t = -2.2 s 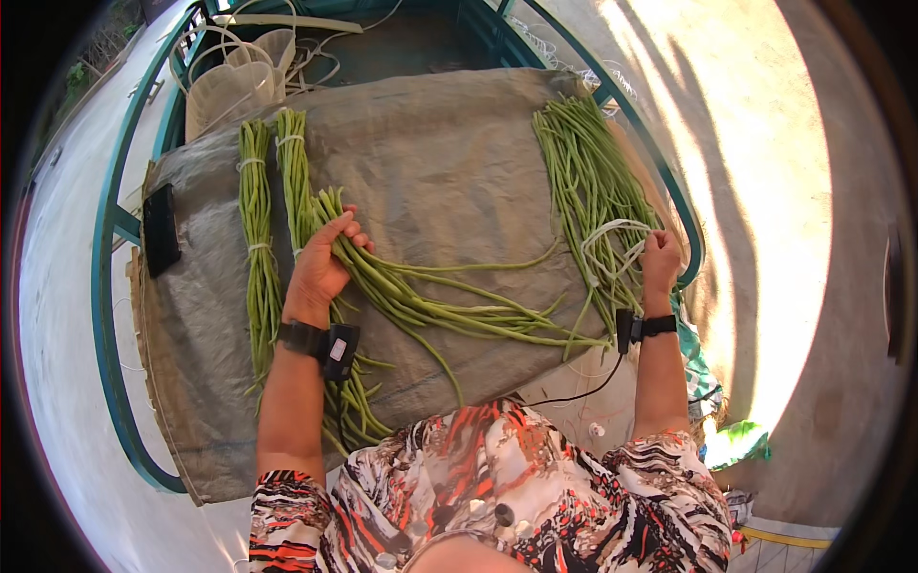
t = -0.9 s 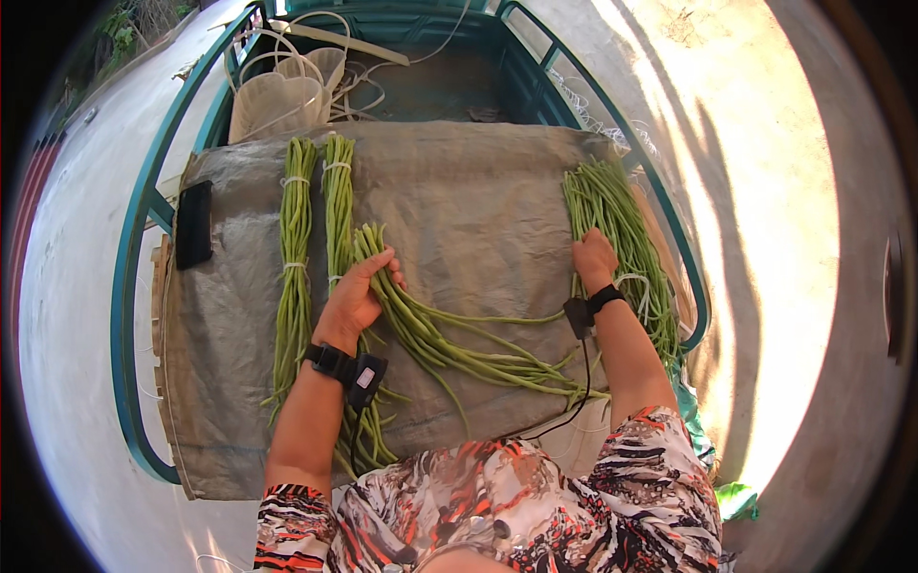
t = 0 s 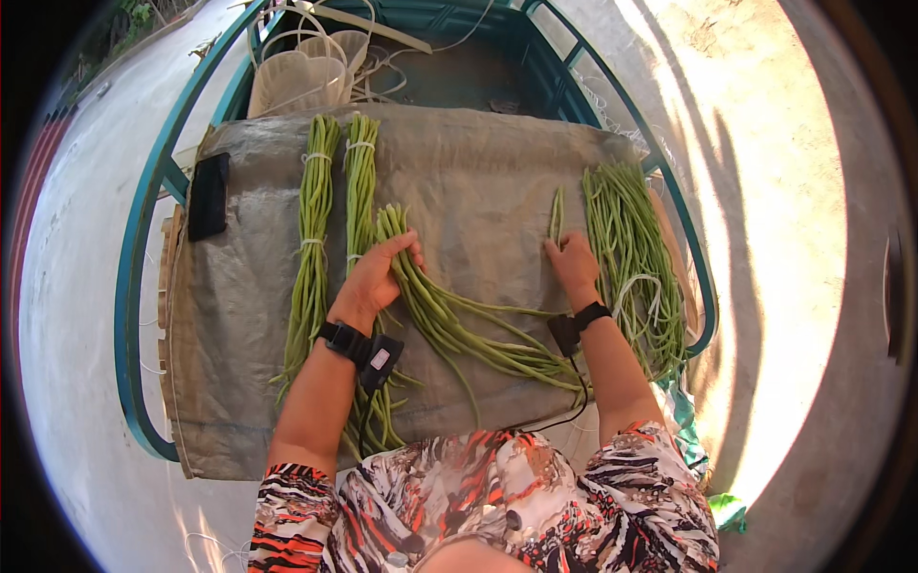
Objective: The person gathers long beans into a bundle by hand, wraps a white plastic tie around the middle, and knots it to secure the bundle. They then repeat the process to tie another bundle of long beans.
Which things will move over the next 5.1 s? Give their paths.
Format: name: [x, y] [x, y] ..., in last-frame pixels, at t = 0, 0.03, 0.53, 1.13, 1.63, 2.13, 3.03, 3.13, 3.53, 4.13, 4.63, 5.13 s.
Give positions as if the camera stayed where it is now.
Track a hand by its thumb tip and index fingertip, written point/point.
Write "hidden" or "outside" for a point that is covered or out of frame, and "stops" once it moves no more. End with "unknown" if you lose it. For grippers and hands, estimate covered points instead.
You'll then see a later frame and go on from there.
single long green bean: [552, 265] [553, 266] [502, 303] [467, 309] hidden hidden hidden hidden hidden hidden hidden hidden
single long green bean: hidden hidden hidden hidden hidden [597, 266] [479, 305] [480, 306] [483, 312] hidden hidden hidden
single long green bean: hidden hidden hidden hidden hidden hidden hidden hidden hidden hidden [594, 258] [509, 296]
right hand: [554, 238]/[567, 241] [552, 238]/[566, 241] [472, 281]/[478, 278] [454, 298]/[461, 295] [449, 289]/[455, 283] [583, 248]/[597, 239] [477, 305]/[474, 288] [479, 310]/[476, 293] [487, 317]/[483, 302] [581, 243]/[592, 232] [587, 242]/[597, 241] [491, 271]/[493, 269]

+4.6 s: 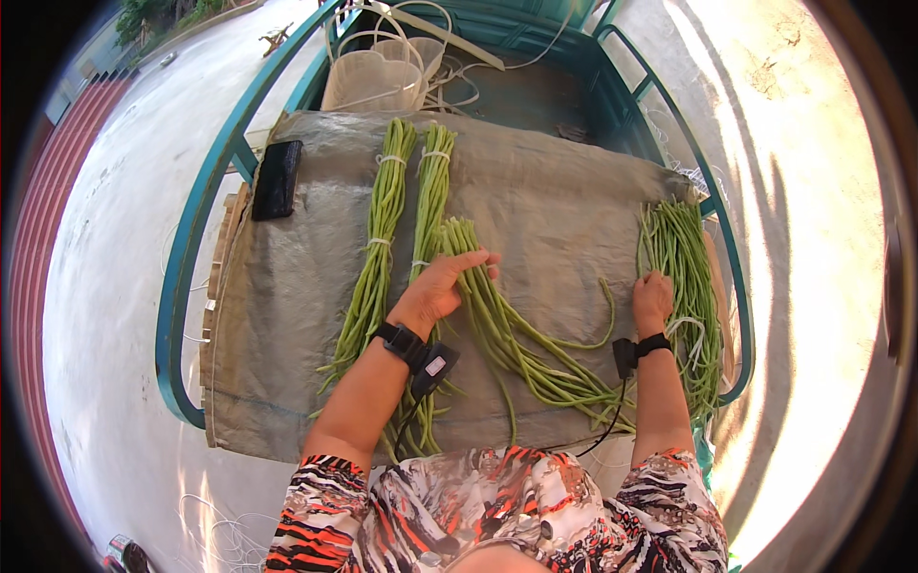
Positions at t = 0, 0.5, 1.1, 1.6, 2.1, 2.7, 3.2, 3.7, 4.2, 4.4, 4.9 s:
single long green bean: [643, 294] [561, 321] [532, 333] [528, 330] hidden hidden hidden hidden hidden hidden hidden
single long green bean: hidden [647, 285] [647, 285] [647, 285] [647, 285] [600, 292] [524, 317] hidden hidden hidden hidden
right hand: [638, 277]/[648, 277] [547, 294]/[549, 293] [532, 328]/[535, 324] [534, 331]/[537, 328] [626, 329]/[635, 328] [586, 275]/[592, 273] [517, 306]/[521, 301] [547, 325]/[556, 333] [614, 337]/[620, 335] [627, 295]/[635, 281] [649, 268]/[655, 266]

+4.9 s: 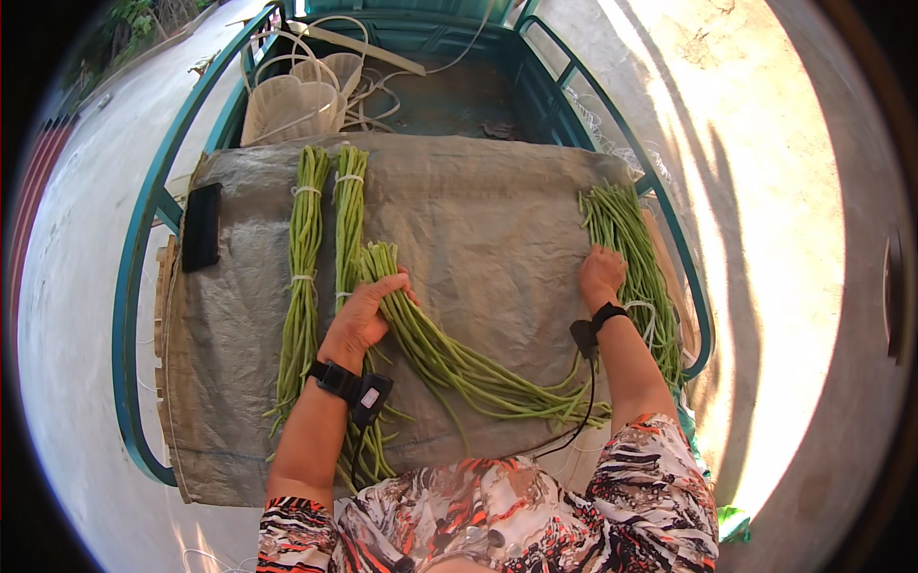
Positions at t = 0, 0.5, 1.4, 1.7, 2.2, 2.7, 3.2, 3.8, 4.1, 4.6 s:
single long green bean: [592, 272] [568, 276] [448, 340] hidden hidden hidden hidden hidden hidden hidden
single long green bean: hidden hidden hidden hidden hidden hidden hidden [562, 292] [470, 340] [451, 353]
left hand: [401, 272]/[404, 267] [405, 272]/[409, 270] [403, 268]/[409, 274] [403, 269]/[409, 272] [402, 286]/[411, 283] [409, 292]/[417, 292] [411, 285]/[416, 292] [413, 282]/[421, 280] stops
right hand: [588, 256]/[594, 252] [559, 254]/[564, 258] [443, 339]/[446, 334] [422, 301]/[441, 277] [374, 275]/[364, 289] [384, 267]/[373, 281] [555, 242]/[568, 231] [557, 269]/[554, 266] [467, 336]/[461, 320] [458, 373]/[456, 347]

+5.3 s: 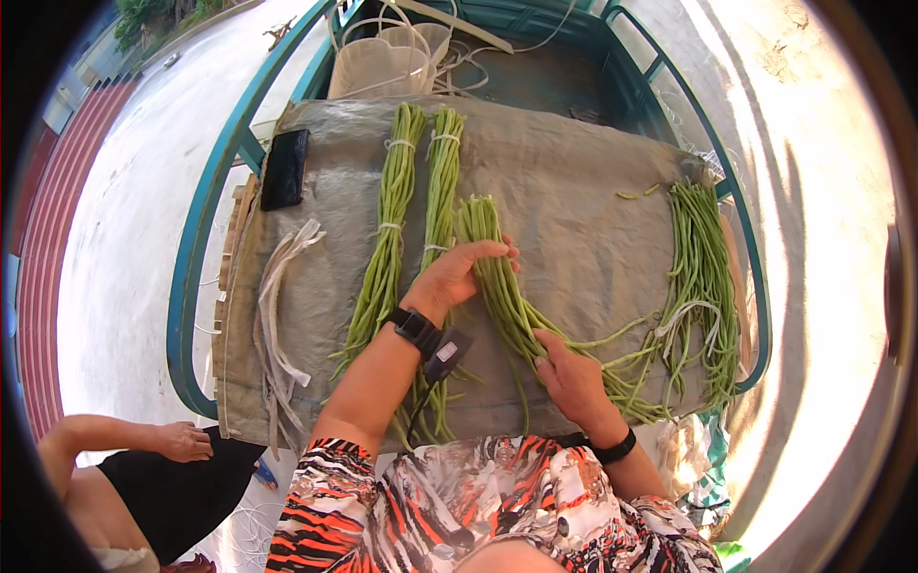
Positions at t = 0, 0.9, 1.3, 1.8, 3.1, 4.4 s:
single white plastic tie: hidden hidden hidden [701, 307] [517, 249] [456, 243]
left hand: [504, 244]/[509, 237] [496, 238]/[496, 230] [497, 237]/[498, 233] [499, 240]/[499, 235] [509, 246]/[511, 240] [514, 267]/[520, 265]
right hand: [541, 358]/[543, 328] [631, 390]/[636, 398] [681, 332]/[685, 335] [705, 301]/[701, 310] [523, 244]/[524, 245] [510, 288]/[442, 230]

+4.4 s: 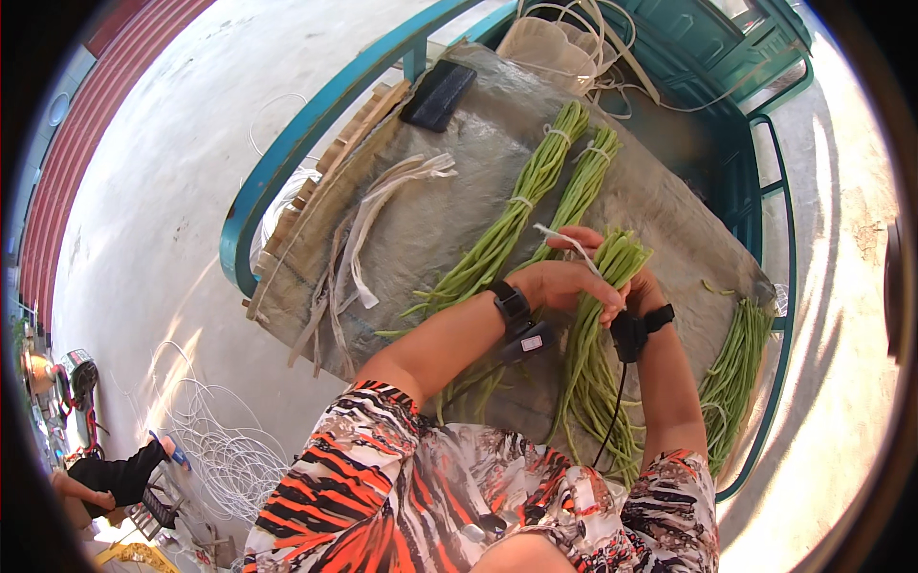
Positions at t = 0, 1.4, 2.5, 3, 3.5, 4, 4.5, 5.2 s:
single white plastic tie: [579, 251] [602, 264] [606, 260] [608, 266] [612, 295] [604, 304] [606, 302] [600, 287]
left hand: [619, 298]/[621, 299] [623, 280]/[624, 278] [624, 279]/[623, 275] [619, 280]/[604, 235] [611, 285]/[616, 285] [602, 287]/[615, 277] [604, 279]/[611, 274] [606, 271]/[597, 266]
right hand: [605, 314]/[572, 233] [620, 286]/[614, 289] [621, 285]/[612, 290] [626, 287]/[619, 297] [628, 286]/[623, 291] [621, 278]/[617, 281] [621, 279]/[616, 285] [603, 300]/[601, 298]

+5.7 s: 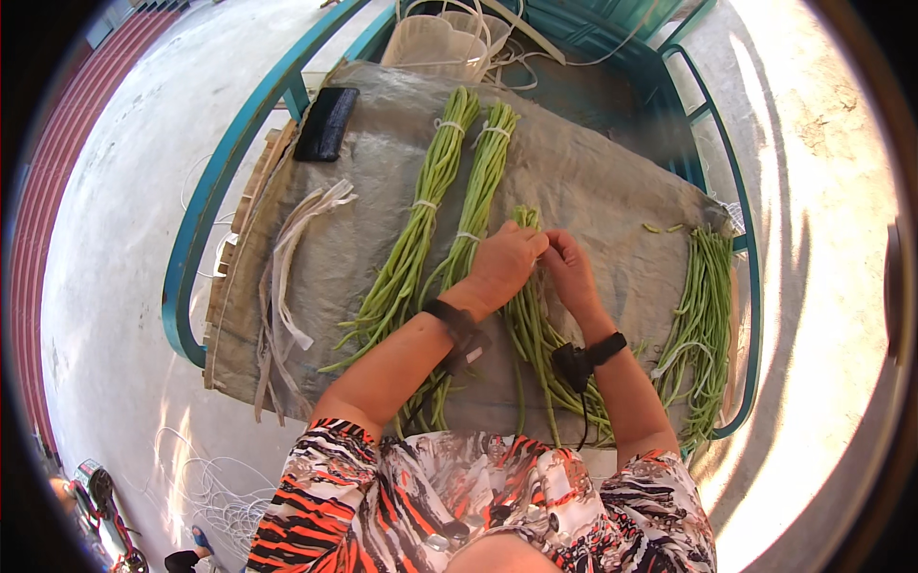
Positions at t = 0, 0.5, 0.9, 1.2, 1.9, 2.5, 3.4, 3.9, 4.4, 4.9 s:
bundle of long green beans: [532, 327] [532, 327] [532, 327] [532, 327] [532, 327] [532, 327] [532, 327] [532, 327] [526, 314] [561, 311]
single white plastic tie: [541, 264] [545, 268] [537, 257] [540, 256] [539, 260] [533, 248] [535, 250] [536, 248] [533, 244] [550, 196]
left hand: [534, 250]/[537, 247] [534, 253]/[539, 248] [524, 250]/[536, 240] [523, 249]/[534, 240] [521, 250]/[531, 240] [516, 247]/[527, 239] [527, 251]/[524, 246] [527, 250]/[526, 241] [506, 253]/[498, 228] [523, 262]/[539, 264]
right hand: [541, 242]/[534, 235] [537, 239]/[528, 233] [539, 239]/[539, 237] [542, 237]/[537, 228] [534, 242]/[529, 235] [542, 240]/[538, 229] [553, 237]/[556, 233] [549, 246]/[555, 246] [508, 322]/[539, 302] [565, 267]/[548, 256]

